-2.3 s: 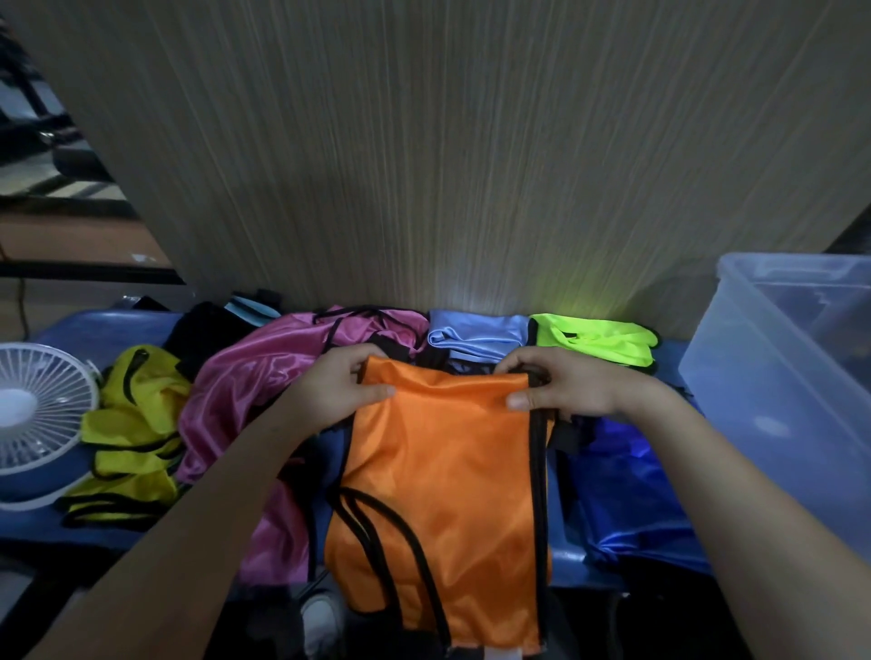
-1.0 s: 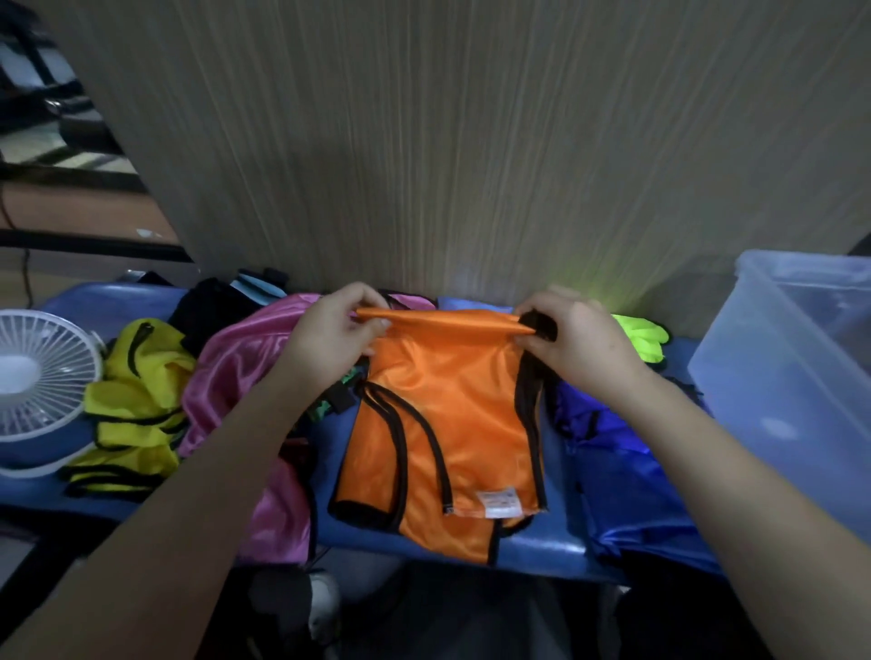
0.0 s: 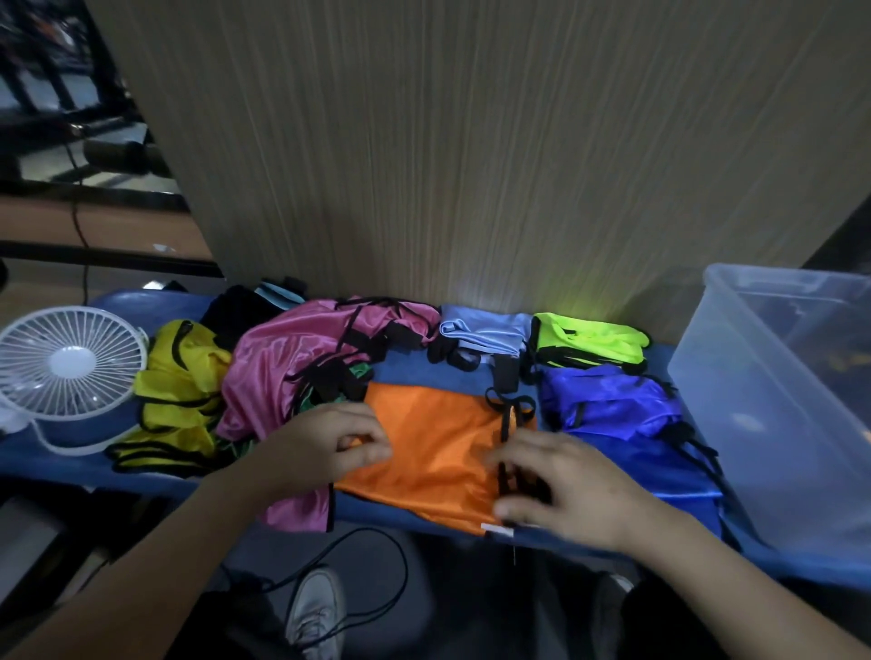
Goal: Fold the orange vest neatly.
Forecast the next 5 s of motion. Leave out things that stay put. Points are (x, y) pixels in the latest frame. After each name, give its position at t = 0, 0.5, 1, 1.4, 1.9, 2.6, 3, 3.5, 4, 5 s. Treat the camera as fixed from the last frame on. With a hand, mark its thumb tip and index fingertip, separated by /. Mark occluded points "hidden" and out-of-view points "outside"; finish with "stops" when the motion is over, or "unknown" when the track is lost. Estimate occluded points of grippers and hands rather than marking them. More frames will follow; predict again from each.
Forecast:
orange vest: (433, 456) (440, 461) (443, 461) (436, 451) (447, 449) (452, 437) (450, 445) (456, 454) (463, 445) (470, 423)
left hand: (392, 453)/(388, 457) (438, 440)/(431, 381) (423, 435)/(413, 375) (409, 413)/(385, 371) (406, 445)/(379, 421) (425, 375)/(424, 361) (399, 415)/(365, 384) (425, 400)/(414, 408) (434, 398)/(427, 396) (430, 425)/(436, 414)
right hand: (490, 504)/(481, 461) (475, 453)/(490, 408) (481, 464)/(513, 430) (478, 474)/(527, 441) (476, 421)/(496, 400) (479, 419)/(488, 420) (487, 396)/(489, 399) (486, 390)/(484, 397) (504, 384)/(501, 376) (524, 429)/(519, 415)

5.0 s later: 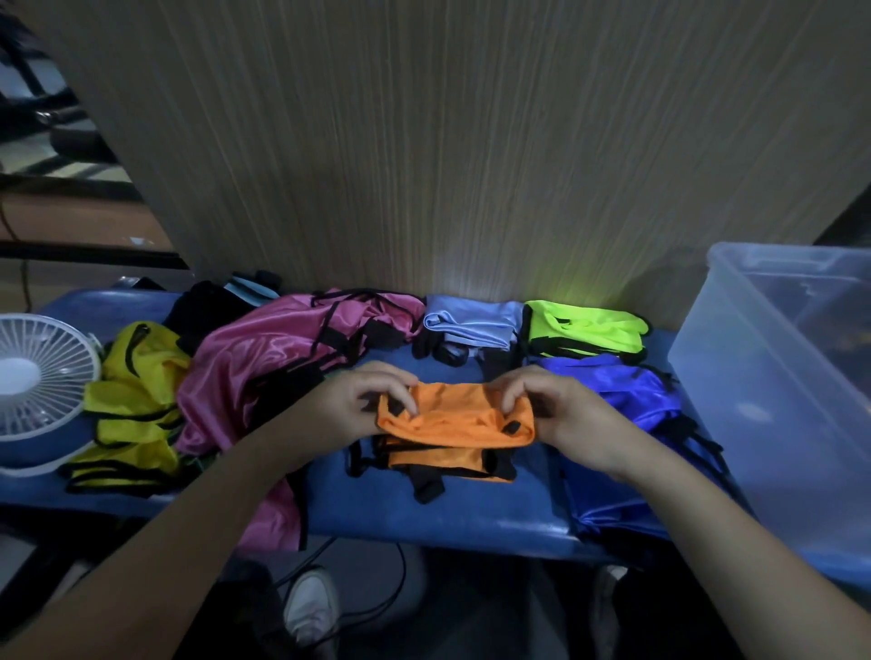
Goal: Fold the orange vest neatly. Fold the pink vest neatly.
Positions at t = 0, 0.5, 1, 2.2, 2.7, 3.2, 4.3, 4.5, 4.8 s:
orange vest: (453, 429) (454, 434) (446, 420) (482, 379) stops
pink vest: (269, 354) (269, 354) (269, 354) (269, 354) (257, 387) (274, 377) (467, 290) hidden (576, 542)
left hand: (410, 431)/(416, 419) (391, 423)/(414, 422) (425, 455)/(426, 416) (234, 388)/(216, 361) (235, 453)/(263, 439) (255, 482)/(269, 396) (344, 311)/(385, 335) unknown
right hand: (514, 430)/(507, 416) (512, 433)/(494, 423) (479, 471)/(467, 426) (353, 468)/(357, 439) (284, 559)/(261, 478) (332, 428)/(311, 424) unknown

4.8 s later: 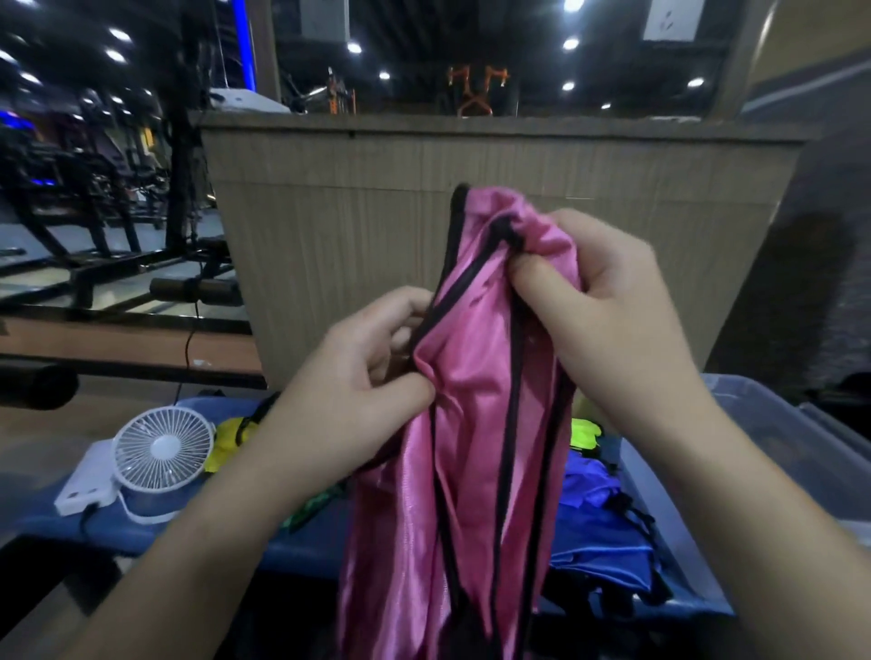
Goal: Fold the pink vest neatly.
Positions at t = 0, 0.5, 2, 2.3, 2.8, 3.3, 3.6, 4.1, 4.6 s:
pink vest: (470, 435) (482, 503) (441, 532) (443, 539) (444, 550) (445, 537) (441, 573) (431, 576) (421, 589)
left hand: (429, 387)/(472, 351) (479, 420)/(480, 407) (440, 450)/(445, 446) (436, 449)/(443, 443) (454, 480)/(435, 474) (402, 466)/(414, 468) (342, 427)/(354, 443) (291, 413)/(309, 414) (355, 419)/(333, 441)
right hand: (520, 261)/(538, 291) (482, 401)/(484, 411) (448, 480)/(465, 480) (472, 457)/(475, 463) (468, 464)/(468, 473) (479, 460)/(470, 459) (524, 457)/(505, 454) (566, 436)/(547, 416) (542, 469)/(495, 466)

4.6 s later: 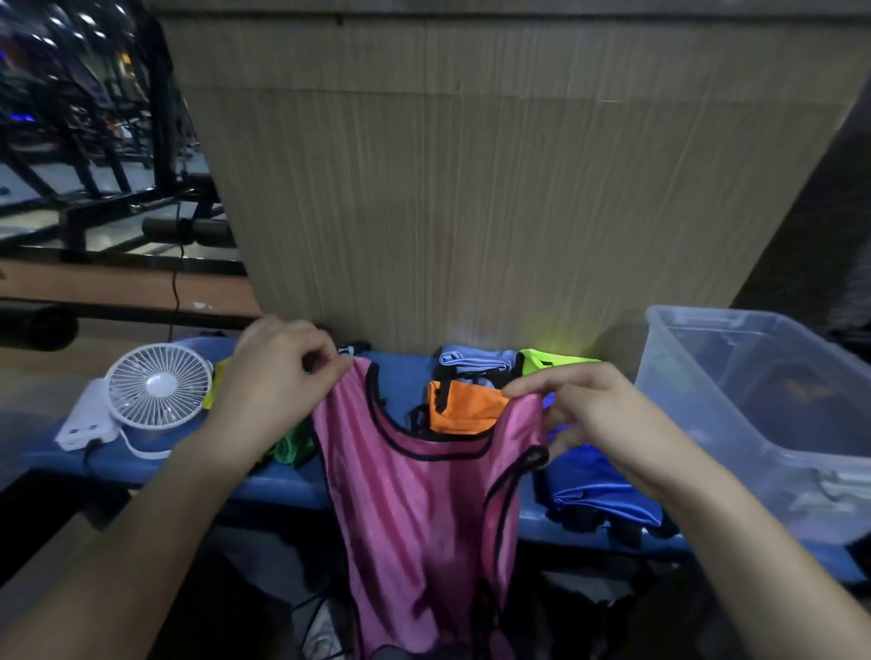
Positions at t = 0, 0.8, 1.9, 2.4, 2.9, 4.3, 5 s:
pink vest: (429, 524) (444, 506) (451, 517) (443, 537) (454, 514) (437, 357) (435, 352)
left hand: (356, 351)/(332, 374) (452, 375)/(454, 388) (416, 403)/(401, 398) (458, 442)/(454, 414) (436, 369)/(431, 370) (398, 136)/(391, 140) (405, 152)/(404, 155)
right hand: (561, 405)/(509, 402) (442, 396)/(452, 405) (460, 414)/(474, 417) (438, 421)/(454, 394) (469, 500)/(468, 444) (490, 271)/(491, 277) (487, 268)/(486, 272)

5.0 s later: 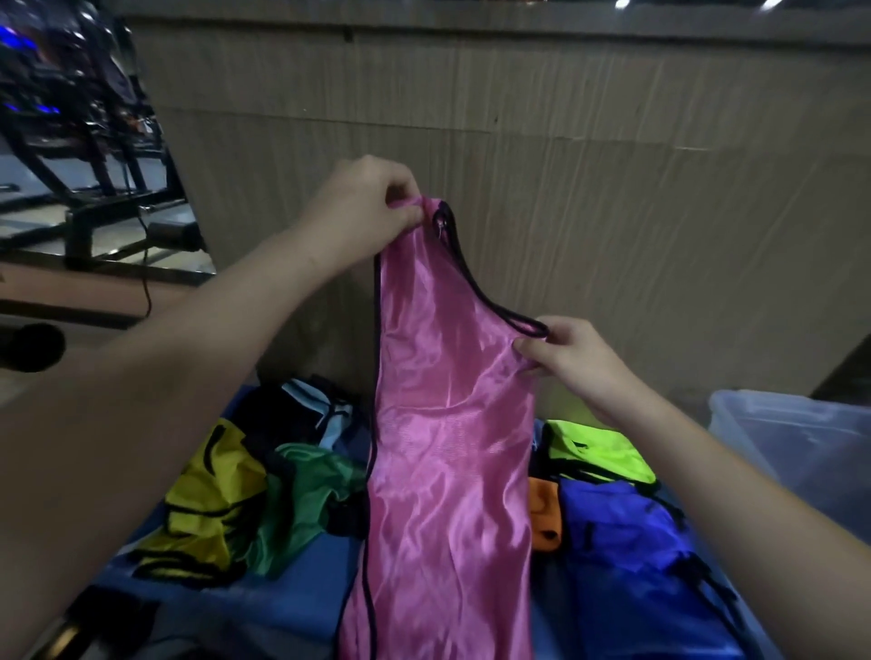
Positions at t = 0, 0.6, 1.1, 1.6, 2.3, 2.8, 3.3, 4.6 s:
pink vest: (449, 463) (439, 633) (448, 606) (447, 600) (447, 580) (399, 548) (364, 465) (485, 570)
left hand: (422, 208)/(421, 212) (414, 496)/(414, 496) outside (425, 492)/(434, 484) (423, 461)/(401, 448) (341, 433)/(344, 411) (315, 359)/(311, 343) (372, 441)/(373, 409)
right hand: (518, 347)/(516, 350) (539, 522)/(523, 513) (534, 622)/(509, 604) (530, 492)/(519, 476) (519, 472)/(519, 469) (474, 424)/(477, 424) (438, 385)/(435, 382) (609, 396)/(622, 400)

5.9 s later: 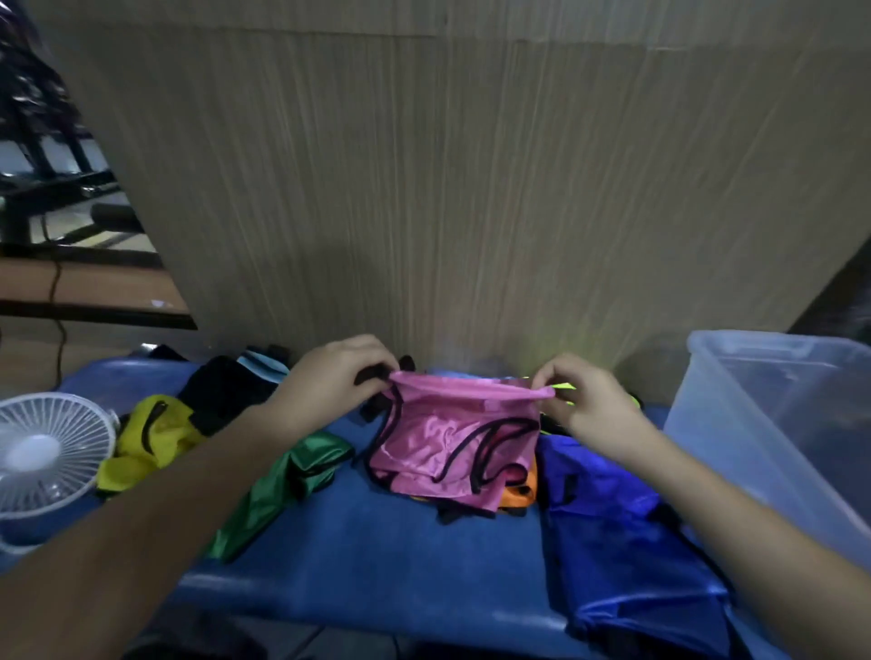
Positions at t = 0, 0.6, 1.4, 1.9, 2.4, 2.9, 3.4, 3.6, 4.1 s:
pink vest: (456, 440) (452, 448) (451, 450) (398, 475) (345, 501) (334, 504) (321, 510) (317, 525) (310, 554)
left hand: (385, 386)/(396, 375) (395, 451)/(398, 434) (408, 423)/(391, 402) (343, 502)/(341, 483) (309, 504)/(288, 497) (318, 448)/(317, 428) (289, 469)/(301, 436) (281, 514)/(290, 490) (223, 575)/(280, 556)
right hand: (544, 402)/(537, 396) (508, 466)/(507, 457) (509, 409)/(512, 404) (428, 368)/(431, 361) (319, 413)/(314, 402) (353, 458)/(353, 422) (372, 463)/(367, 449) (377, 492)/(368, 483) (395, 610)/(364, 556)

